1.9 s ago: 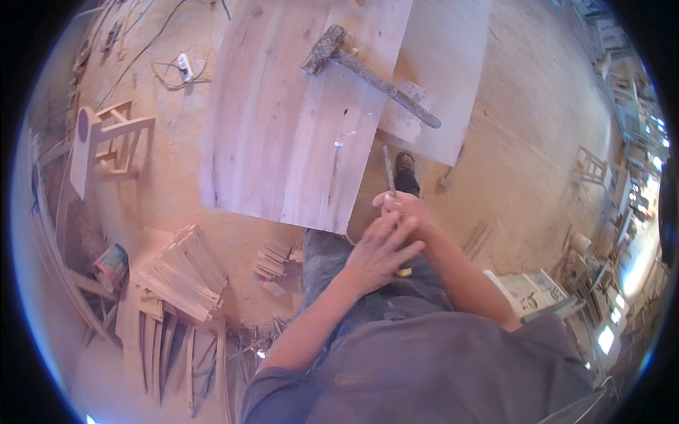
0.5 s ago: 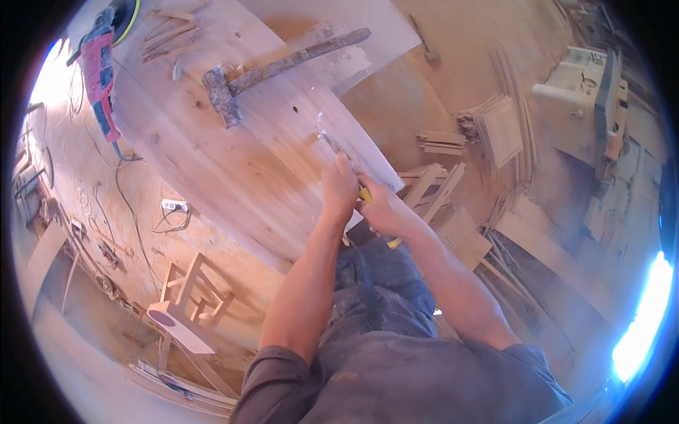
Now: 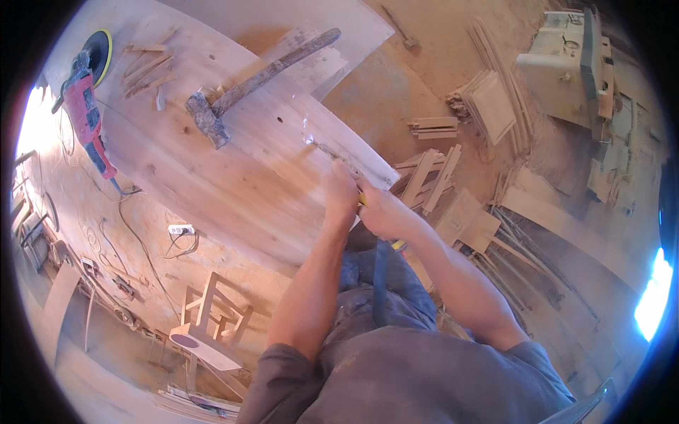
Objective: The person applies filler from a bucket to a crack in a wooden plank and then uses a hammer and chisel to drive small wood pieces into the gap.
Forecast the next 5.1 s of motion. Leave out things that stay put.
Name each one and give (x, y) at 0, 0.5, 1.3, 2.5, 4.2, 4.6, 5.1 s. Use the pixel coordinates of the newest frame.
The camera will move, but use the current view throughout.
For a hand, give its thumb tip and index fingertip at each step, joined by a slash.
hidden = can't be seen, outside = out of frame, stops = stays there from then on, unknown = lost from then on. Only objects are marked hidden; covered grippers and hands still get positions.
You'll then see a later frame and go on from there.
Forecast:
yellow and black handled screwdriver-like chisel: (356, 192) (392, 221) (375, 186) (419, 203) (409, 198) (355, 219) (370, 243)
left hand: (343, 166)/(355, 181) (378, 194)/(389, 208) (368, 185)/(389, 186) (414, 195)/(425, 204) (395, 190)/(410, 197) (352, 212)/(361, 216) (370, 238)/(370, 244)
right hand: (368, 208)/(359, 182) (401, 241)/(395, 215) (392, 206)/(392, 184) (439, 229)/(436, 200) (424, 214)/(415, 196) (374, 242)/(371, 218) (370, 265)/(376, 246)

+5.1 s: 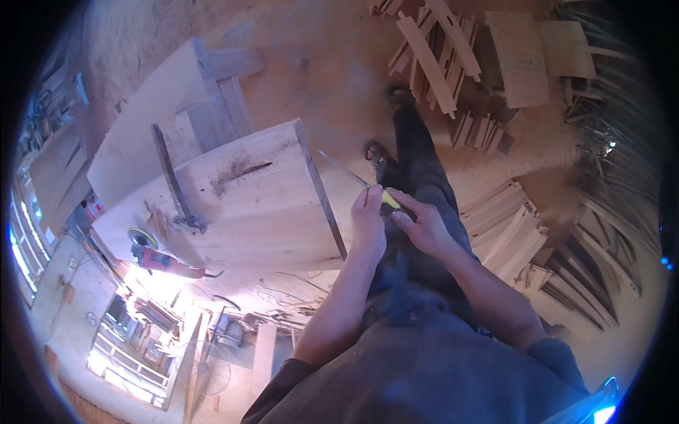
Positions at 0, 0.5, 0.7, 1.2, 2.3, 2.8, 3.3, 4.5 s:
yellow and black handled screwdriver-like chisel: (380, 194) (377, 178) (379, 175) (384, 179) (308, 273) (354, 234) (378, 173) (377, 157)
heavy hammer with wooden handle: (172, 180) (172, 180) (172, 180) (172, 180) (190, 200) (458, 175) (497, 209) (485, 215)
left hand: (374, 189)/(386, 192) (363, 171)/(376, 170) (364, 168)/(378, 167) (380, 184)/(362, 158) (316, 275)/(306, 272) (368, 237)/(360, 231) (409, 192)/(413, 180) (405, 168)/(403, 159)
right hand: (395, 220)/(392, 191) (398, 198)/(388, 171) (403, 193)/(390, 168) (414, 201)/(410, 182) (197, 178)/(197, 173) (437, 181)/(447, 185) (482, 206)/(485, 214) (458, 205)/(464, 215)

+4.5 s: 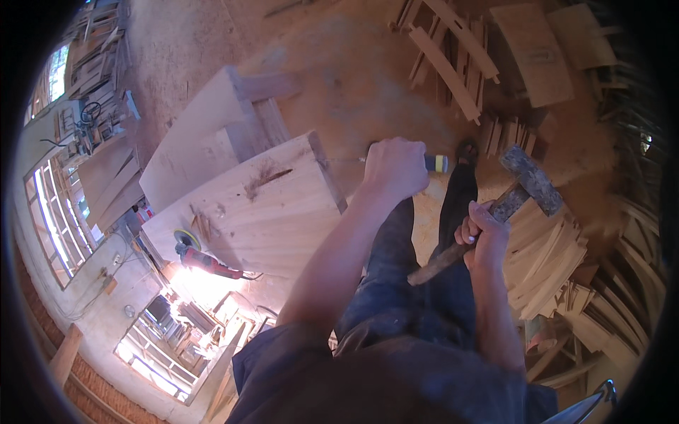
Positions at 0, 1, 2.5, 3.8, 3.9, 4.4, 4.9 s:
yellow and black handled screwdriver-like chisel: (386, 161) (403, 183) (386, 177) (380, 176) (380, 177) (379, 180) (391, 165)
heavy hammer with wooden handle: (499, 214) (496, 240) (476, 211) (493, 232) (493, 232) (500, 232) (508, 234)
left hand: (414, 170)/(413, 162) (434, 195)/(432, 187) (413, 190)/(412, 183) (413, 196)/(414, 183) (414, 199)/(415, 185) (414, 208)/(413, 191) (421, 184)/(424, 178)
right hand: (468, 204)/(476, 215) (483, 235)/(490, 240) (456, 217)/(466, 220) (476, 234)/(484, 237) (476, 234)/(484, 237) (478, 234)/(486, 238) (472, 228)/(479, 236)

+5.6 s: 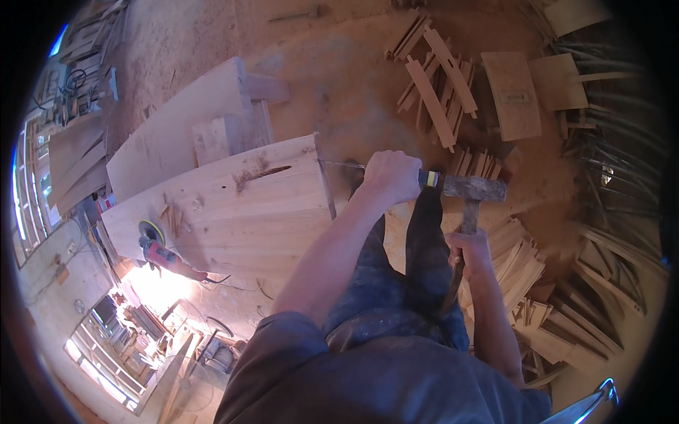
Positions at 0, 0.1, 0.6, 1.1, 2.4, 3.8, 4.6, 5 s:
yellow and black handled screwdriver-like chisel: (379, 171) (372, 162) (267, 188) (254, 177) (333, 181) (256, 144) (247, 163) (252, 160)
heavy hammer with wooden handle: (469, 225) (475, 234) (486, 251) (464, 234) (468, 224) (305, 140) (449, 219) (442, 216)
left hand: (410, 182)/(408, 175) (408, 164)/(403, 158) (274, 179)/(267, 173) (261, 163)/(251, 155) (369, 174)/(351, 177) (246, 121)/(241, 122) (226, 140)/(225, 154) (235, 135)/(231, 148)
right hand: (448, 235)/(456, 238) (456, 241)/(463, 245) (470, 254)/(476, 259) (446, 244)/(455, 248) (441, 232)/(448, 230) (314, 167)/(324, 146) (436, 242)/(446, 242) (426, 238)/(436, 229)

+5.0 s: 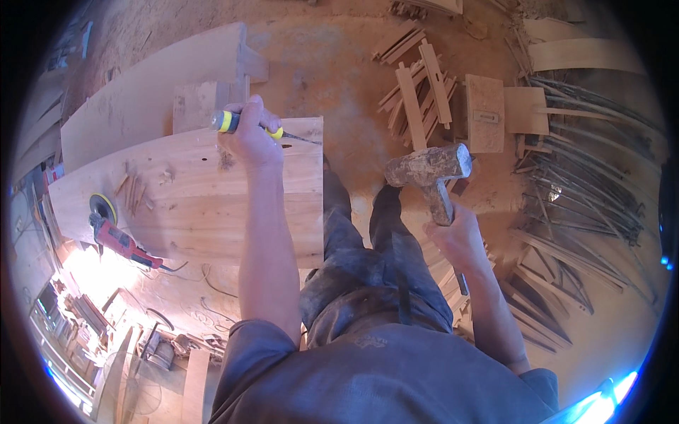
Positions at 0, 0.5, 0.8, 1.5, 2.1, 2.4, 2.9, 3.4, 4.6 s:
yellow and black handled screwdriver-like chisel: (267, 129) (280, 134) (275, 135) (273, 137) (277, 127) (288, 125) (288, 124) (297, 132) (259, 117)
heavy hammer with wooden handle: (441, 208) (467, 153) (339, 127) (428, 187) (438, 236) (442, 225) (467, 191) (334, 124) (201, 68)
left hand: (255, 98)/(246, 112) (289, 104)/(279, 116) (295, 123)/(291, 121) (239, 111)/(236, 118) (277, 97)/(256, 101) (286, 95)/(270, 105) (305, 101)/(292, 113) (294, 102)/(289, 108) (247, 90)/(242, 95)
right hand: (428, 226)/(434, 219) (427, 177)/(432, 167) (369, 150)/(369, 130) (417, 211)/(419, 202) (427, 254)/(434, 252) (430, 242)/(438, 240) (448, 209)/(451, 194) (373, 142)/(367, 118) (227, 96)/(233, 80)

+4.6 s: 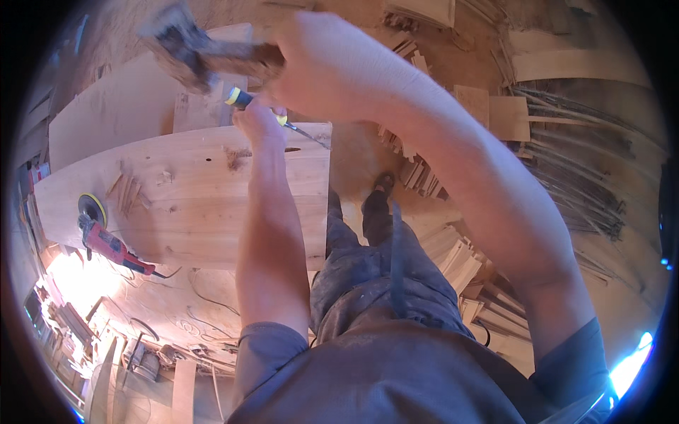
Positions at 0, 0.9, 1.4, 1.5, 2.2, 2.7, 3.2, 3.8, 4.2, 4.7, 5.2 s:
yellow and black handled screwdriver-like chisel: (276, 117) (285, 115) (284, 117) (281, 121) (290, 130) (278, 134) (327, 109) (315, 116) (351, 108) (321, 156) (350, 207)
heavy hammer with wooden handle: (244, 58) (238, 87) (355, 67) (244, 30) (251, 98) (438, 133) (452, 191) (448, 204) (457, 199) (433, 187) (421, 235)
left hand: (266, 89)/(260, 94) (278, 91)/(269, 92) (287, 97)/(279, 101) (283, 101)/(273, 105) (289, 107)/(285, 112) (262, 112)/(258, 120) (333, 88)/(324, 62) (312, 82)/(302, 79) (370, 109)/(366, 109) (352, 154)/(346, 133) (371, 226)/(365, 230)
right hand: (271, 89)/(273, 75) (264, 100)/(278, 84) (273, 35)/(286, 30) (277, 62)/(285, 45) (296, 108)/(291, 91) (439, 156)/(442, 151) (446, 209)/(450, 205) (441, 222)/(445, 217) (448, 217)/(451, 208) (433, 206)/(442, 195) (426, 250)/(428, 244)

